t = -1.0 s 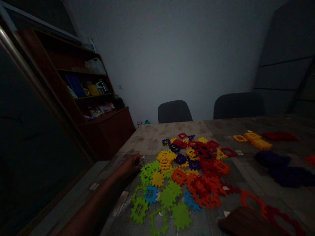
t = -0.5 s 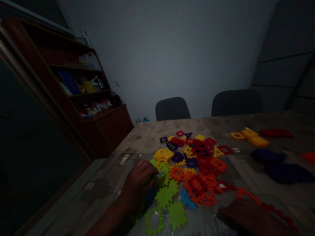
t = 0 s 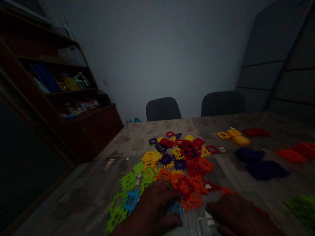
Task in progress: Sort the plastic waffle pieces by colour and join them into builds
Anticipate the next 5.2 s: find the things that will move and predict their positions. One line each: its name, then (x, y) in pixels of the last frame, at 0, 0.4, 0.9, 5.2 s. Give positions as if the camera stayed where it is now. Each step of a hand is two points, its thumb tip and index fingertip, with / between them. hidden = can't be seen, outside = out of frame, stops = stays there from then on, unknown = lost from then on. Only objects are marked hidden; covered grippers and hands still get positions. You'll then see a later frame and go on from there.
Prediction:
small grey waffle piece: (162, 196) (176, 209) (182, 213) hidden
left hand: (184, 227)/(183, 201) (173, 208)/(171, 204) (179, 216)/(184, 219) outside/(184, 227)
right hand: (227, 221)/(206, 211) (221, 220)/(212, 222) (216, 222)/(204, 216) unknown

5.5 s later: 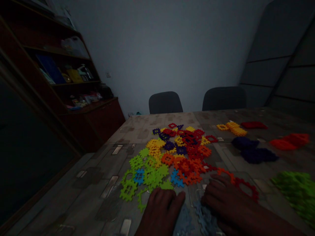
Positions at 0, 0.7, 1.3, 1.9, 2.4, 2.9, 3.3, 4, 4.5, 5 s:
solid grey waffle piece: (184, 221) (183, 219) (186, 216) (188, 220) (181, 219) (183, 218) (183, 218) (181, 217) (185, 214) (184, 220)
left hand: outside/(185, 196) outside/(185, 195) (185, 220)/(188, 212) (187, 220)/(190, 214) (185, 235)/(183, 198) outside/(186, 200) outside/(187, 201) outside/(185, 200) (188, 222)/(192, 213) (186, 228)/(188, 209)

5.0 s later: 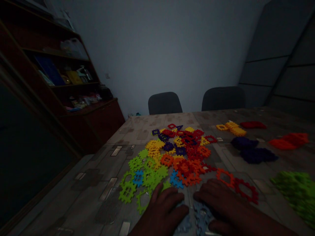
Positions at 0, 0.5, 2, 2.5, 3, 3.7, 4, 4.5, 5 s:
left hand: (185, 230)/(188, 211) outside/(185, 207) outside/(185, 213) (183, 225)/(187, 214) (191, 232)/(195, 219) (188, 232)/(187, 216) (187, 235)/(184, 216) outside/(184, 214) (181, 232)/(184, 212)
right hand: (216, 227)/(193, 200) (217, 227)/(191, 206) (208, 206)/(206, 212) unknown

